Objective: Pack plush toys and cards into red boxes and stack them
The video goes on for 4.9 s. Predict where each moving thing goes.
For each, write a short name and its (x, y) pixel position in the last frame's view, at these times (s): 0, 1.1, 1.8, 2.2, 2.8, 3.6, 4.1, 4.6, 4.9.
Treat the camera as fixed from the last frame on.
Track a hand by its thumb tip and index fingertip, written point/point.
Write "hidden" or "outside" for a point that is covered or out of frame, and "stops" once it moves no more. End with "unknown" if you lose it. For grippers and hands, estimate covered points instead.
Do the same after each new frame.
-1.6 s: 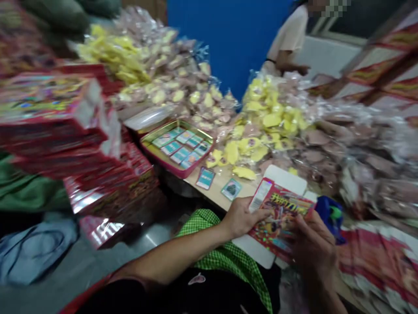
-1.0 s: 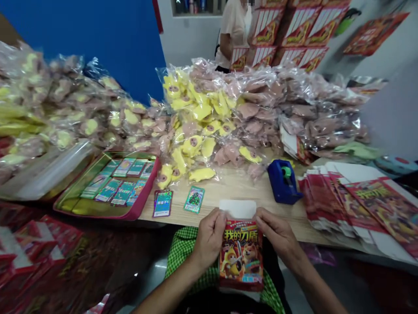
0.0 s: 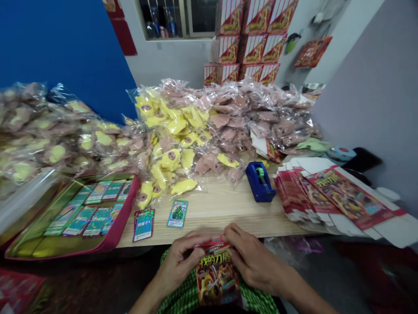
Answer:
red printed toy box: (217, 273) (221, 199) (219, 202) (218, 198) (223, 213) (234, 230) (229, 210) (219, 210) (219, 210)
left hand: (208, 248)/(215, 239) (216, 209)/(218, 207) (215, 210)/(219, 201) (221, 206)/(223, 202) (208, 210)/(207, 201) (237, 259)/(230, 217) (235, 222)/(225, 198) (132, 173)/(134, 166) (104, 167)/(103, 168)
right hand: (228, 247)/(225, 251) (261, 192)/(269, 202) (220, 202)/(225, 179) (216, 205)/(232, 178) (244, 175)/(237, 172) (215, 171)/(204, 164) (204, 157)/(196, 155) (193, 156)/(179, 153) (197, 162)/(191, 161)

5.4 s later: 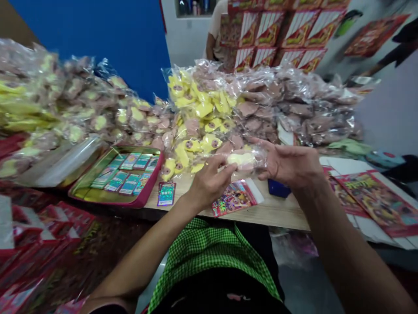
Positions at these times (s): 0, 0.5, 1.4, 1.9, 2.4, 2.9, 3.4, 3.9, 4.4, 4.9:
red printed toy box: (234, 197) (238, 192) (253, 181) (239, 196) (239, 196) (239, 196) (239, 196) (239, 196) (243, 199) (244, 189)
bagged yellow and brown plush toy: (242, 161) (276, 183) hidden hidden hidden hidden hidden hidden hidden hidden
purple-edged trading card: (166, 194) (166, 194) (166, 194) (166, 194) (162, 194) (154, 201) (156, 197) (159, 199) (242, 170) (251, 177)
green trading card: (195, 191) (195, 191) (195, 191) (195, 191) (193, 195) (192, 197) (192, 198) (190, 196) (252, 169) hidden
left hand: (231, 175)/(241, 169) (239, 212)/(235, 176) (260, 202)/(236, 164) (159, 213)/(171, 202) (160, 209)/(162, 212) (146, 197)/(152, 189) (151, 202)/(157, 197) (154, 196)/(158, 194) (238, 189)/(223, 172) (248, 200)/(230, 164)
right hand: (266, 151)/(247, 142) (290, 179)/(281, 168) unknown

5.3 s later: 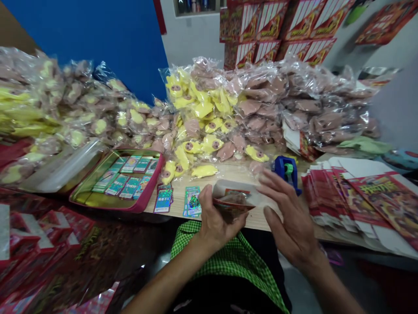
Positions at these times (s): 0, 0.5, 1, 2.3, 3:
red printed toy box: (234, 198) (240, 204) (242, 191) (250, 195) (260, 197)
left hand: (245, 213)/(211, 189) (220, 200)/(225, 194) (234, 191)/(229, 171) (243, 201)/(254, 198) (252, 204)/(261, 200)
right hand: (260, 208)/(248, 193) (261, 208)/(258, 194) (262, 198)/(253, 183) (294, 194)/(287, 187) (293, 195)/(296, 205)

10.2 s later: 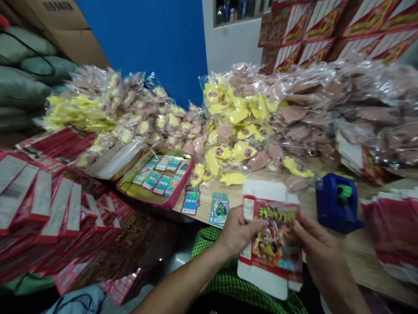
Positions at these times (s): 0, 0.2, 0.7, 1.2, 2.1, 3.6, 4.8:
red printed toy box: (272, 238) (268, 253) (253, 262) (253, 270) (256, 272) (280, 201) (275, 198)
left hand: (276, 226)/(271, 219) (264, 229)/(247, 205) (243, 222)/(245, 215) (248, 239)/(242, 221) (251, 254)/(268, 243) (273, 210)/(281, 208) (271, 204)/(288, 200)
right hand: (289, 220)/(285, 214) (289, 230)/(288, 217) (275, 237)/(271, 231) (270, 245)/(268, 251) (278, 254)/(276, 262) (323, 227)/(315, 226) (279, 206)/(273, 178)

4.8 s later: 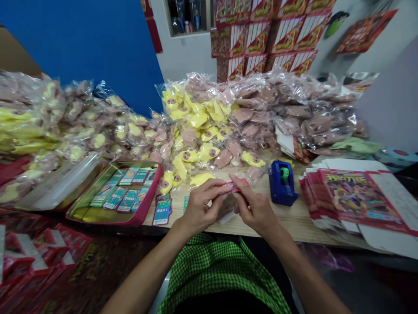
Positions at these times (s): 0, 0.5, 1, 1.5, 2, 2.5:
red printed toy box: (231, 188) (237, 213) (243, 199) (237, 199) (237, 199) (246, 201)
bagged yellow and brown plush toy: hidden hidden hidden (157, 137) (225, 177) (298, 192)
left hand: (226, 194)/(237, 188) (227, 209)/(224, 196) (227, 190)/(227, 180) (161, 137)/(158, 139) (214, 173)/(210, 166) (240, 219)/(251, 185)
right hand: (235, 195)/(227, 172) (267, 172)/(261, 173) (242, 168)/(240, 170) (245, 169)/(240, 169) (230, 166)/(232, 171) (314, 182)/(304, 184)

